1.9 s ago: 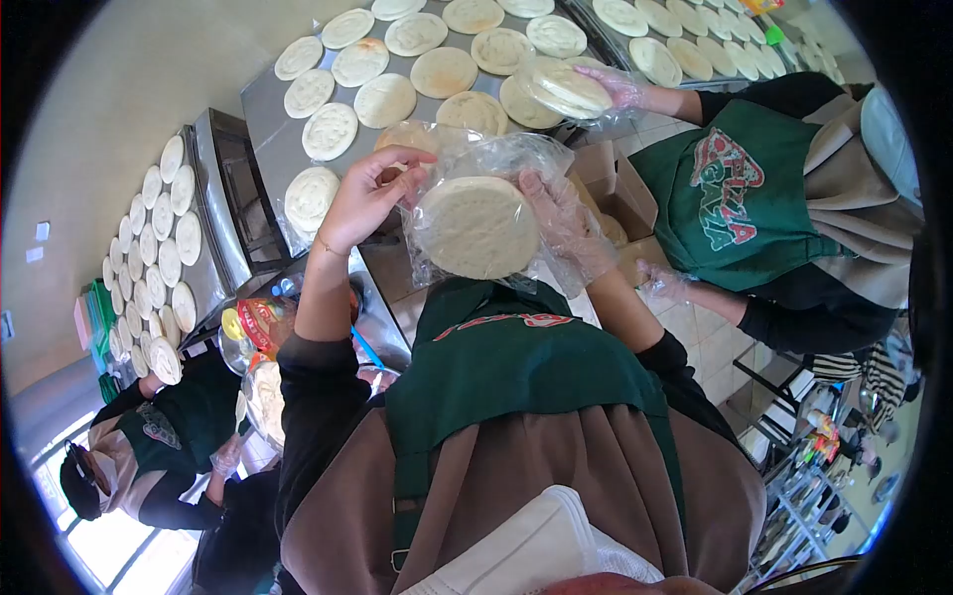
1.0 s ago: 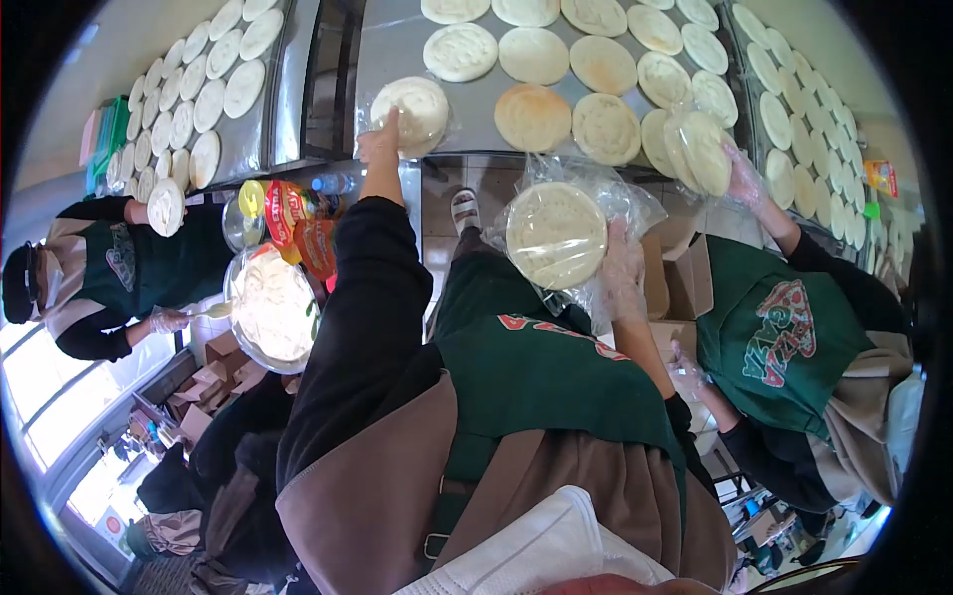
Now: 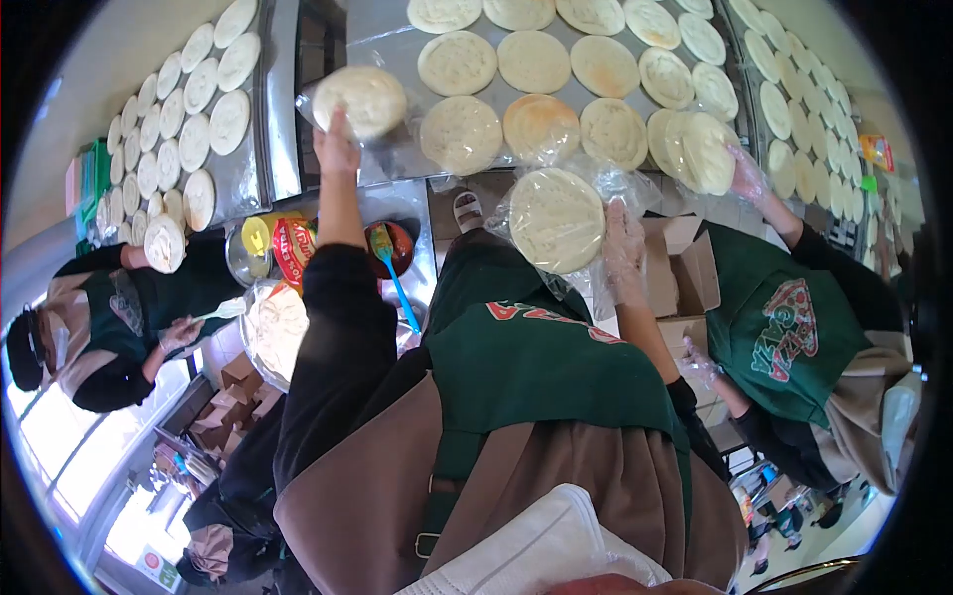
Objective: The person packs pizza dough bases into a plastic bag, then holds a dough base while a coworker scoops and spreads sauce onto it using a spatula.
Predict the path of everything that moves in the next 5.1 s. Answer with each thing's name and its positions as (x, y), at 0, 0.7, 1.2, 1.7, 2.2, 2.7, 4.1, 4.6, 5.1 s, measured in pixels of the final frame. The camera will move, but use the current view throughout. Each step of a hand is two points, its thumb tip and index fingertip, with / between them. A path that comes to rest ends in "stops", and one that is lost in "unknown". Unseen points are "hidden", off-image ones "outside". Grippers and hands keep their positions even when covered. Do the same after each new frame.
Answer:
bunch of clear plastic bags: (578, 208) (620, 209) (678, 261) (655, 246) (623, 219) (611, 171) (667, 293) (610, 314) (636, 319)
round pizza dough base: (557, 220) (593, 219) (648, 274) (631, 264) (603, 231) (589, 184) (640, 299) (600, 342) (623, 344)
round dough base in plastic wrap: (360, 103) (387, 32) stops
round pizza dough base: hidden (677, 138) (664, 129) (419, 92) (386, 80) (377, 86) (404, 97) stops
round dough base in plastic wrap: hidden (672, 129) (655, 118) (414, 85) (385, 70) (379, 72) (406, 79) stops
left hand: (340, 109)/(330, 101) (574, 97)/(566, 97) (646, 122)/(634, 103) (402, 100)/(393, 81) (358, 91)/(355, 102) (360, 104)/(329, 109) (678, 226)/(686, 203) (521, 234)/(511, 205) (572, 223)/(558, 191)
right hand: (616, 199)/(596, 201) (659, 232)/(635, 225) (697, 301)/(679, 279) (694, 284)/(668, 264) (669, 245)/(644, 231) (664, 194)/(635, 182) (688, 319)/(668, 305) (634, 350)/(625, 336) (654, 354)/(650, 338)

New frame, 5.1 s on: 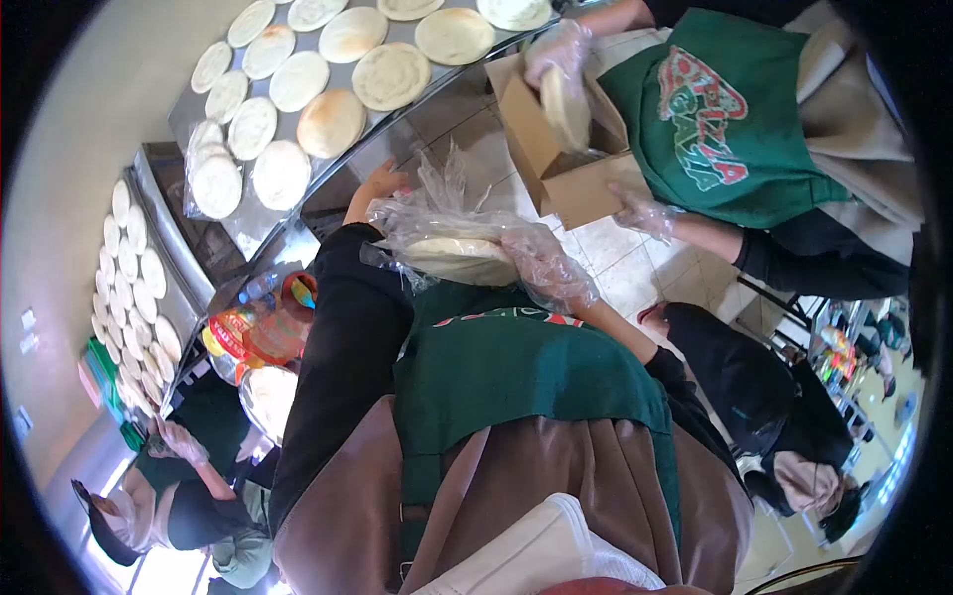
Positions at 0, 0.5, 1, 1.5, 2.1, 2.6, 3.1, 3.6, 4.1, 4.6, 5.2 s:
bunch of clear plastic bags: (454, 223) (463, 185) (502, 149) (560, 176) (503, 181) (387, 224) (370, 252) (369, 259) (352, 225) (392, 199) (458, 197)
round pizza dough base: (459, 259) (478, 225) (482, 176) (541, 214) (501, 216) (404, 253) (389, 273) (388, 279) (369, 253) (394, 235) (451, 230)
bagged stack of dough bases: hidden hidden (483, 45) (487, 57) (362, 194) (362, 271) (361, 312) (353, 316) (339, 324) stops
left hand: (411, 177)/(391, 159) (366, 102)/(381, 93) (395, 82)/(391, 85) (467, 67)/(435, 96) (361, 217)/(348, 207) (367, 287)/(366, 279) (379, 322)/(375, 318) (375, 338)/(383, 337) (329, 285)/(323, 285) (317, 213)/(324, 211) (374, 117)/(372, 97)
right hand: (506, 247)/(500, 231) (526, 202)/(504, 194) (552, 149)/(531, 149) (613, 207)/(592, 199) (553, 178)/(540, 177) (423, 218)/(426, 218) (381, 240)/(392, 234) (361, 241)/(374, 231) (369, 210)/(383, 195) (426, 192)/(421, 190) (514, 190)/(502, 193)

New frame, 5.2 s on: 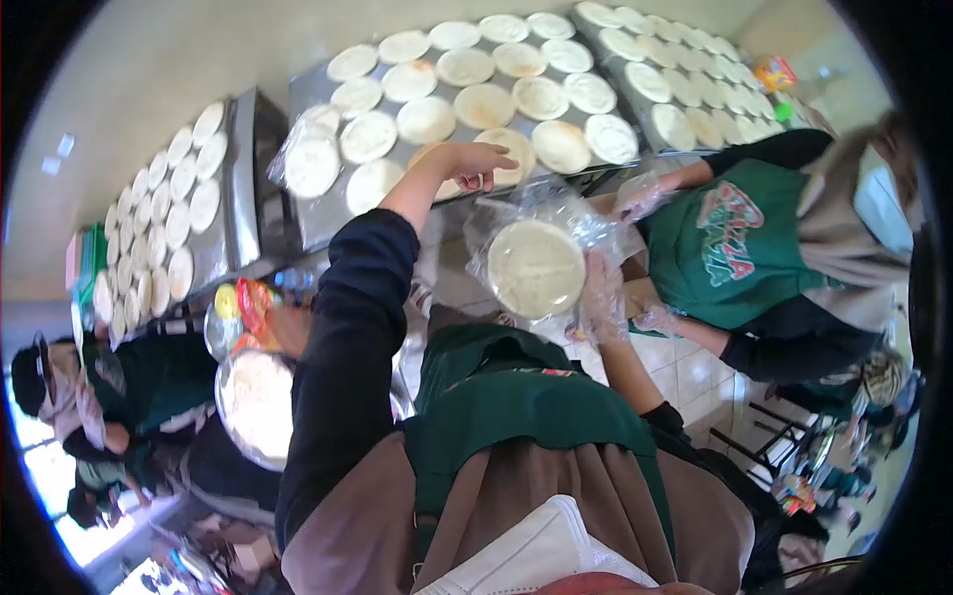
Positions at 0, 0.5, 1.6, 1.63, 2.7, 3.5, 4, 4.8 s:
bunch of clear plastic bags: (551, 245) (605, 268) (599, 184) (598, 186) (468, 187) (418, 156) (416, 159) (469, 138)
round pizza dough base: (536, 269) (587, 293) (580, 207) (577, 212) (322, 225) (295, 84) (303, 91) hidden
left hand: (514, 164)/(508, 154) (655, 39)/(629, 19) (507, 159)/(515, 158) (508, 163)/(517, 163) (326, 243)/(313, 228) (307, 96)/(301, 82) (317, 94)/(308, 87) (360, 190)/(354, 182)
right hand: (596, 250)/(581, 255) (627, 313)/(638, 295) (645, 198)/(628, 193) (643, 200)/(627, 197) (511, 159)/(506, 174) (440, 130)/(440, 148) (435, 133)/(436, 155) (479, 123)/(472, 139)

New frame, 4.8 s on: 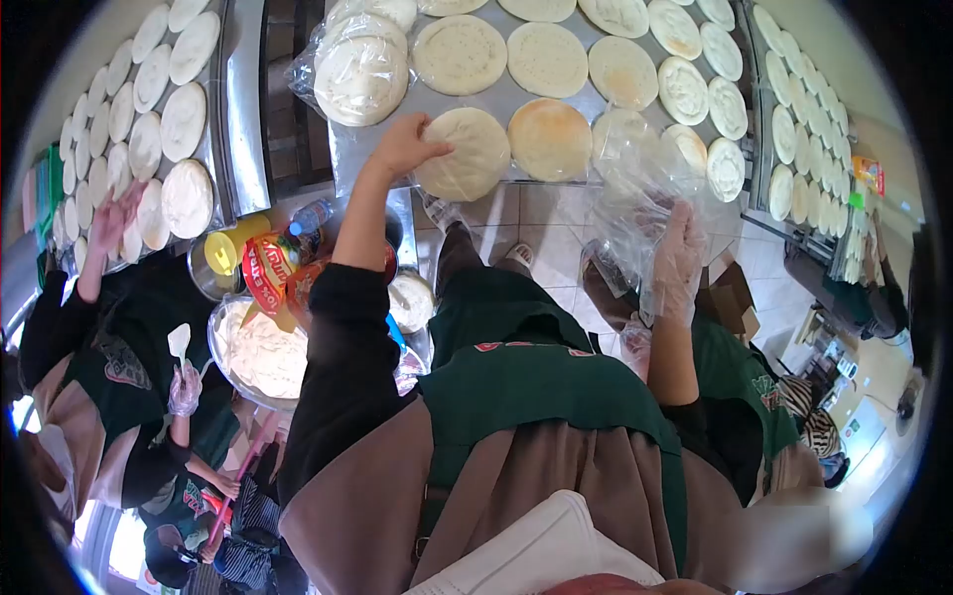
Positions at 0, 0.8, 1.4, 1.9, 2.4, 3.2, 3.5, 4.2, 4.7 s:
bunch of clear plastic bags: (655, 201) (712, 303) (738, 319) (756, 295) (736, 337) (709, 340) (679, 355) (653, 320) (636, 320)
round pizza dough base: (462, 153) (671, 277) (697, 281) (713, 311) (698, 354) (668, 323) (644, 319) (625, 301) (613, 298)
left hand: (446, 153)/(432, 128) (629, 354)/(661, 363) (667, 373)/(715, 376) (667, 424)/(697, 427) (735, 364)/(755, 354) (689, 315)/(688, 307) (639, 299)/(631, 301) (600, 250)/(600, 253) (441, 318)/(443, 318)
right hand: (683, 201)/(655, 197) (741, 301)/(721, 273) (760, 324)/(743, 288) (769, 327)/(759, 296) (768, 359)/(753, 327) (741, 355)/(728, 329) (695, 354)/(689, 341) (694, 330)/(676, 317) (682, 327)/(671, 305)

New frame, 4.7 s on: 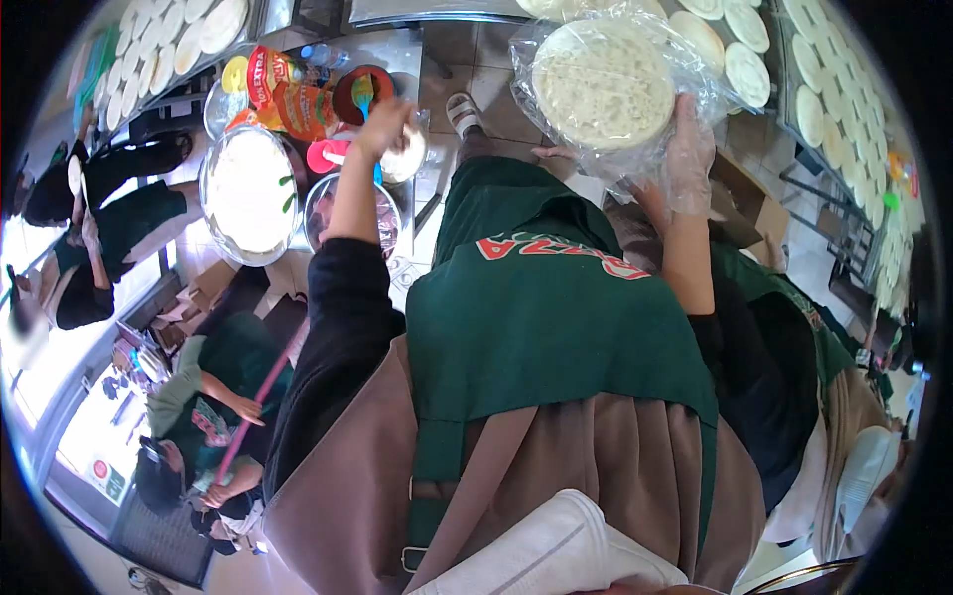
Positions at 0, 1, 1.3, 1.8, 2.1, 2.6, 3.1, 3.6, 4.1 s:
bunch of clear plastic bags: (628, 92) (687, 129) (725, 171) (726, 162) (752, 176) (771, 187) (741, 189) (698, 115) (650, 30)
round pizza dough base: (603, 82) (683, 134) (733, 161) (708, 144) (726, 154) (754, 177) (730, 176) (573, 4) outside
left hand: (411, 101)/(417, 113) outside/(497, 19) (649, 45)/(648, 54) (648, 65)/(646, 77) (653, 59)/(647, 56) (699, 73)/(701, 82) (691, 124)/(699, 109) (536, 7)/outside (471, 21)/outside
right hand: (686, 95)/(671, 86) (735, 162)/(716, 141) (751, 184)/(737, 157) (747, 191)/(730, 172) (774, 214)/(760, 186) (797, 214)/(785, 185) (767, 186)/(750, 173) (764, 141)/(749, 136) (727, 39)/(706, 42)

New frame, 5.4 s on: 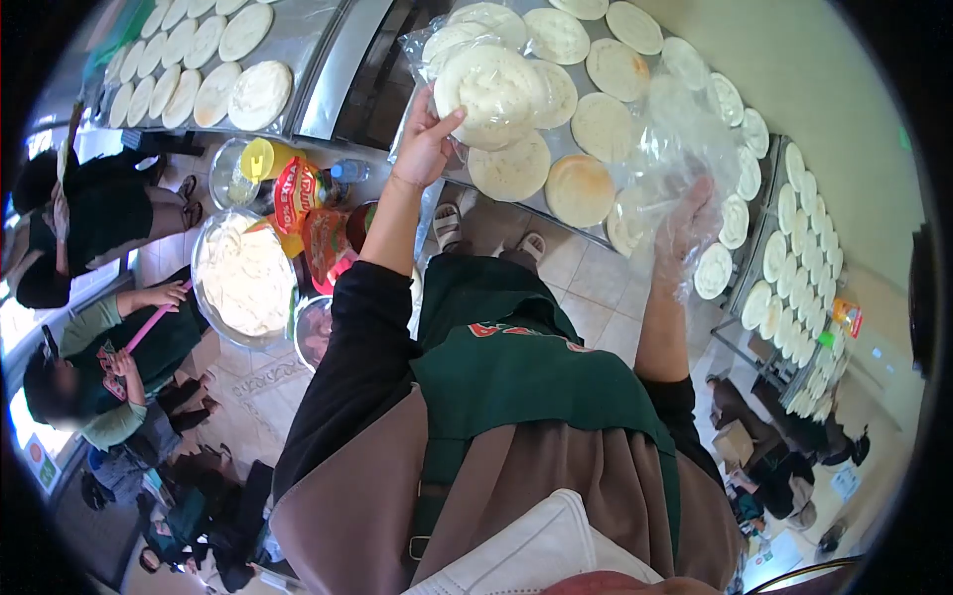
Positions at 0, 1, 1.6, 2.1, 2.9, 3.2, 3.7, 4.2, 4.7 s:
bunch of clear plastic bags: (677, 164) (626, 230) (556, 227) (576, 231) (656, 212) (691, 218) (676, 214) (666, 178) (643, 155)
round pizza dough base: (488, 97) (597, 218) (532, 226) (550, 225) (614, 222) (645, 221) (631, 211) (630, 200) (490, 131)
left hand: (463, 110)/(445, 78) (566, 198)/(546, 165) (461, 215)/(464, 212) (475, 216)/(479, 215) (421, 154)/(431, 156) (567, 204)/(539, 206) (490, 200)/(474, 173) (571, 177)/(585, 166) (476, 160)/(471, 133)
right hand: (705, 175)/(686, 162) (620, 258)/(619, 225) (579, 254)/(559, 225) (610, 244)/(594, 223) (695, 218)/(675, 200) (730, 228)/(702, 209) (712, 218)/(689, 202) (705, 181)/(684, 168) (695, 140)/(679, 150)

